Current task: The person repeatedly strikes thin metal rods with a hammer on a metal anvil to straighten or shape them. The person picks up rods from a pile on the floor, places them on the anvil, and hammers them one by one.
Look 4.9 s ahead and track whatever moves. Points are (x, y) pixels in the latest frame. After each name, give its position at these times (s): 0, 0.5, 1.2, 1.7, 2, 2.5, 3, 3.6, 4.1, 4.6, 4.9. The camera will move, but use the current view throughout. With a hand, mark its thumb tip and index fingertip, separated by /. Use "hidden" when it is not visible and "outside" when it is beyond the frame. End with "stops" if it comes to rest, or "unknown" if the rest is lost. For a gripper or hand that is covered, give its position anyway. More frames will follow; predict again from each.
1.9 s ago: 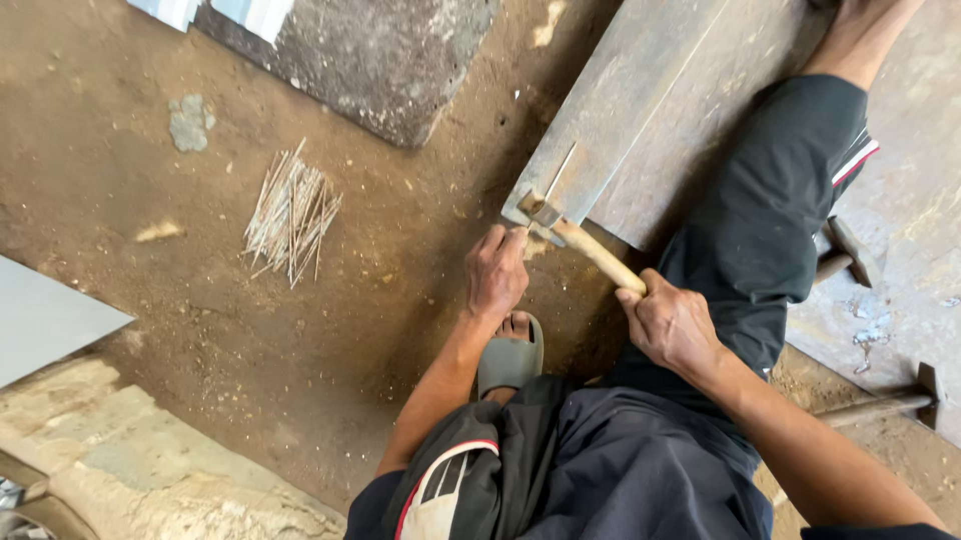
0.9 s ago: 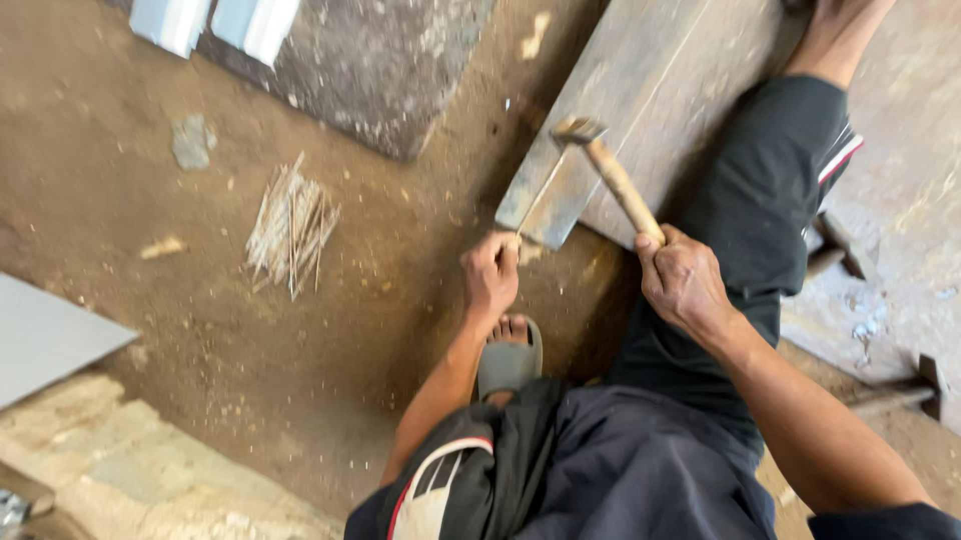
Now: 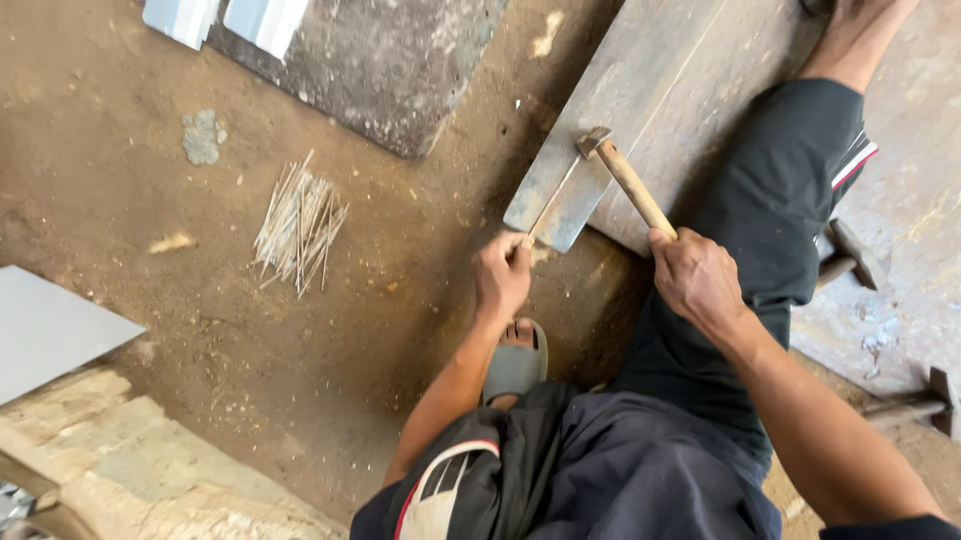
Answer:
hammer with light wooden handle: (631, 183) (615, 216) (632, 245) (632, 245) (634, 246) (636, 202) (637, 201) (628, 206) (600, 249) (623, 196) (627, 186)
single thin metal rod: (553, 198) (558, 198) (544, 203) (601, 295) (544, 231) (556, 199) stops
left hand: (525, 241)/(528, 237) (524, 249)/(524, 235) (577, 258)/(579, 253) (549, 311)/(554, 306) (530, 267)/(533, 262) (534, 247)/(534, 245) stops
right hand: (652, 239)/(671, 264) (644, 262)/(671, 290) (586, 271)/(583, 273) (649, 282)/(659, 293) (644, 261)/(657, 276) (649, 255)/(669, 280) (656, 251)/(667, 269) (648, 254)/(666, 275) (631, 287)/(653, 305) (645, 243)/(662, 260) (648, 235)/(664, 261)

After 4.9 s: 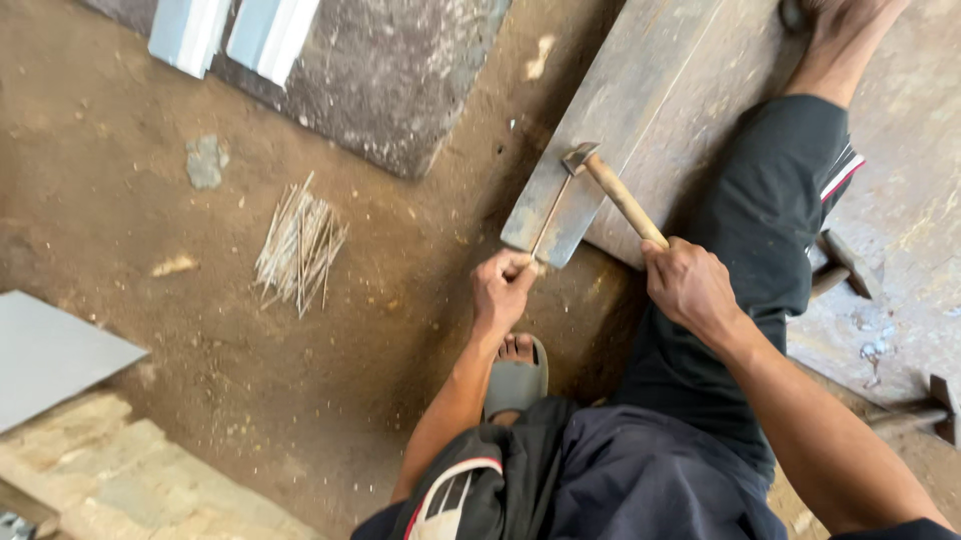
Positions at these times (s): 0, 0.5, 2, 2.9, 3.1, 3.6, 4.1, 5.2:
hammer with light wooden handle: (622, 201) (621, 220) (641, 241) (731, 236) (946, 302) (906, 377) stops
steel rail anvil: (610, 120) (610, 120) (610, 120) (610, 120) (610, 120) (610, 120) (644, 66) (646, 81)
left hand: (533, 265)/(530, 259) (537, 266)/(530, 260) (348, 265)/(295, 251) (454, 249)/(432, 228) (460, 243)/(441, 218) (495, 232)/(478, 203) (518, 219)/(517, 220) (530, 234)/(515, 210)
right hand: (645, 248)/(662, 273) (643, 261)/(664, 282) (670, 283)/(698, 315) (732, 293)/(710, 325) (870, 345)/(867, 346) (753, 271)/(742, 273) (546, 240)/(563, 261) (572, 251)/(596, 282)

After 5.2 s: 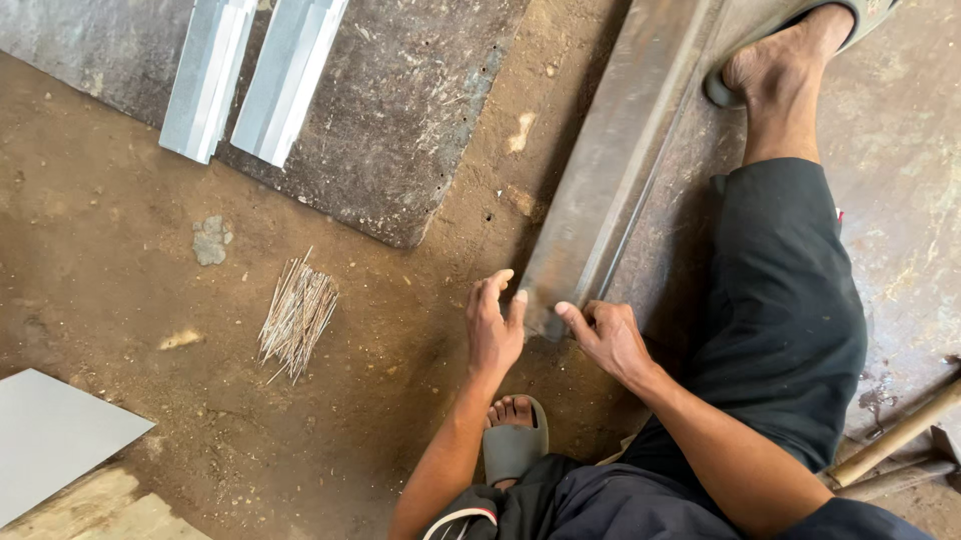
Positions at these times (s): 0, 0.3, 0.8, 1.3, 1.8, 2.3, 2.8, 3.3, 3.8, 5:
hammer with dark handle and long head: (901, 478) (901, 478) (901, 478) (901, 478) (901, 478) (901, 478) (901, 478) (855, 483) (931, 526) (650, 383)
steel rail anvil: (616, 158) (611, 158) (611, 150) (611, 142) (549, 133) (532, 131) (525, 139) (518, 145) stops
left hand: (522, 292)/(506, 269) (541, 265)/(513, 241) (546, 259)/(527, 250) (544, 252)/(528, 243) (482, 199)/(460, 181) (500, 261)/(466, 208) (489, 264)/(444, 213) (428, 432)/(453, 388) (393, 498)/(436, 468) (443, 460)/(442, 460)
right hand: (564, 306)/(590, 334) (591, 295)/(571, 316) (570, 296)/(542, 280) (576, 301)/(548, 287) (518, 277)/(498, 282) (574, 323)/(564, 331) (853, 364)/(850, 362) (857, 445)/(864, 479) (858, 435)/(866, 464) (697, 434)/(699, 427)

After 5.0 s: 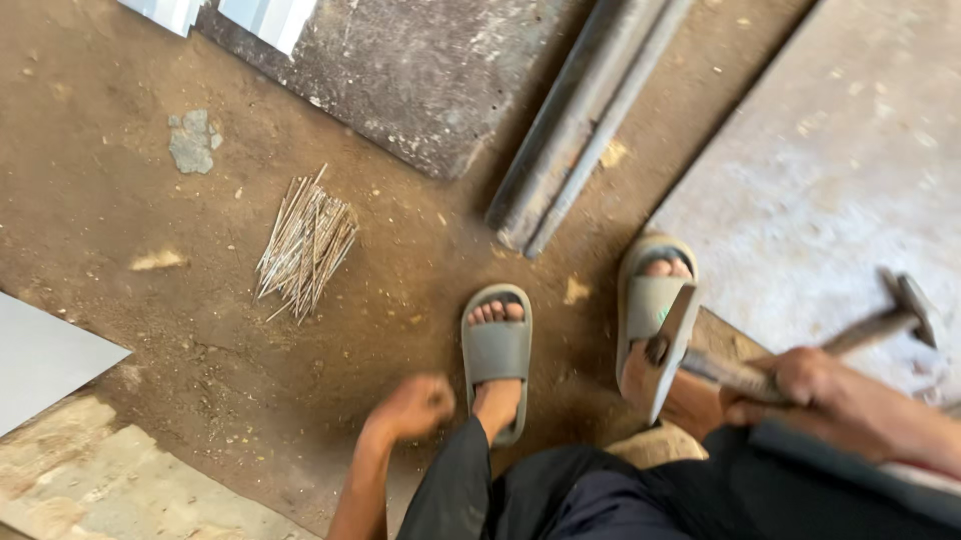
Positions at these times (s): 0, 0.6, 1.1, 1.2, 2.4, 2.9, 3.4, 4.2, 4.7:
hammer with dark handle and long head: (728, 372) (695, 292) (767, 254) (790, 251) (731, 196) (713, 205) (700, 209) (696, 205) (687, 216)
pile of thin metal rods: (306, 245) (306, 245) (306, 245) (306, 245) (306, 245) (321, 227) (326, 239) (410, 264) (415, 288)
left hand: (451, 409)/(450, 409) (544, 445)/(545, 442) (457, 381)/(455, 367) (444, 327)/(436, 304) (513, 342)/(487, 293) (368, 241)/(276, 204) (354, 238)/(301, 229) (422, 287)/(415, 293) (481, 258)/(479, 249)
right hand: (743, 418)/(740, 408) (747, 338)/(747, 327) (741, 289)/(749, 289) (709, 281)/(722, 279) (689, 189)/(700, 205) (689, 212)/(698, 226) (673, 221)/(681, 234) (671, 227)/(698, 245) (594, 277)/(584, 256)

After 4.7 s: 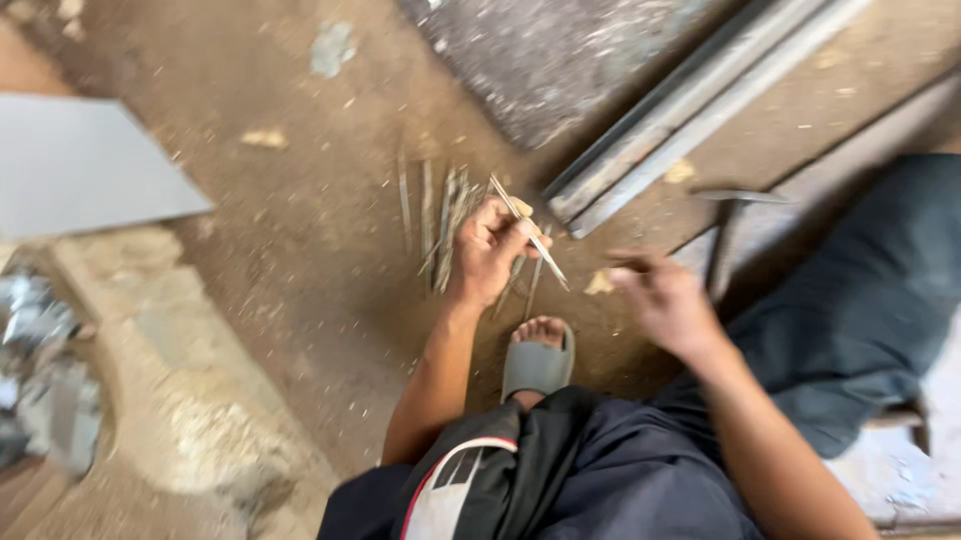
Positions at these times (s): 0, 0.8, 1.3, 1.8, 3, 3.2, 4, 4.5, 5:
hammer with dark handle and long head: (722, 255) (722, 255) (726, 273) (663, 256) (677, 265) (657, 229) (639, 237) (676, 300) (664, 301)
small bunch of thin metal rods: (529, 233) (536, 209) (562, 157) (574, 155) (573, 147) (574, 145) (574, 146) (521, 168) (563, 157)
left hand: (525, 222)/(526, 214) (545, 205)/(547, 208) (576, 155)/(575, 154) (587, 151)/(580, 153) (592, 144)/(577, 149) (593, 151)/(578, 149) (596, 153)/(579, 155) (529, 156)/(529, 167) (579, 156)/(569, 160)
right hand: (619, 277)/(617, 256) (666, 278)/(680, 268) (723, 305)/(721, 330) (682, 295)/(683, 303) (666, 300)/(684, 326) (680, 277)/(688, 296) (673, 280)/(686, 301) (664, 335)/(692, 369) (664, 314)/(675, 352)

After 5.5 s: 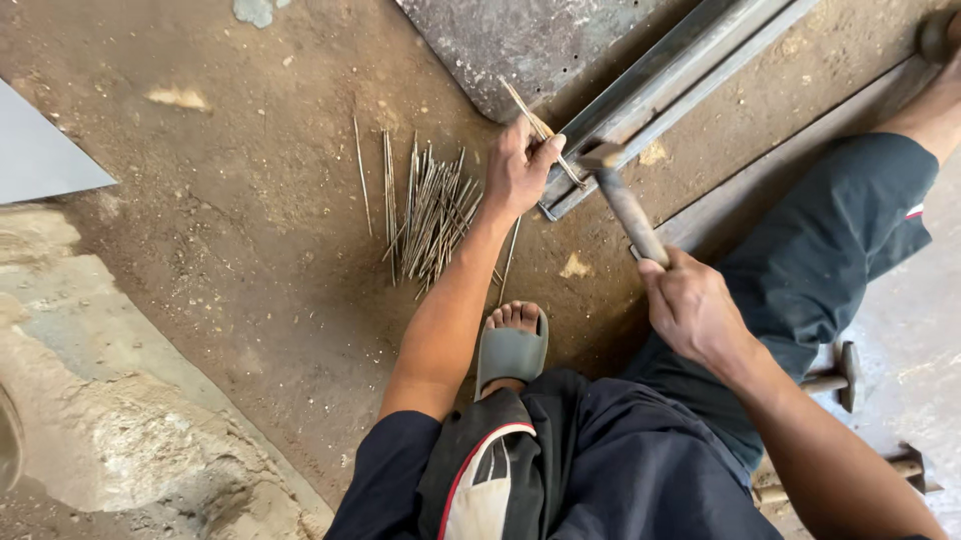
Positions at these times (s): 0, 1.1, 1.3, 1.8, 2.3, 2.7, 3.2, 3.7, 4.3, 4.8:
hammer with dark handle and long head: (632, 222) (680, 263) (660, 293) (697, 331) (697, 331) (697, 331) (697, 331) (657, 290) (643, 247) (629, 228)
small bunch of thin metal rods: (542, 131) (501, 143) (494, 165) (633, 235) (559, 209) (544, 222) (549, 232) (523, 153) (542, 143) (544, 144)
left hand: (561, 136)/(546, 137) (526, 134)/(524, 144) (504, 155)/(502, 168) (523, 204)/(492, 177) (575, 213)/(578, 213) (548, 209)/(549, 212) (545, 205)/(545, 213) (529, 134)/(526, 150) (555, 123)/(544, 140) (555, 122)/(541, 132)
right hand: (644, 269)/(659, 286) (684, 279)/(678, 329) (628, 313)/(669, 290) (636, 227)/(626, 234) (588, 257)/(596, 278) (590, 273)/(574, 282) (586, 303)/(570, 286) (617, 277)/(658, 265) (652, 280)/(651, 297) (631, 277)/(648, 295)

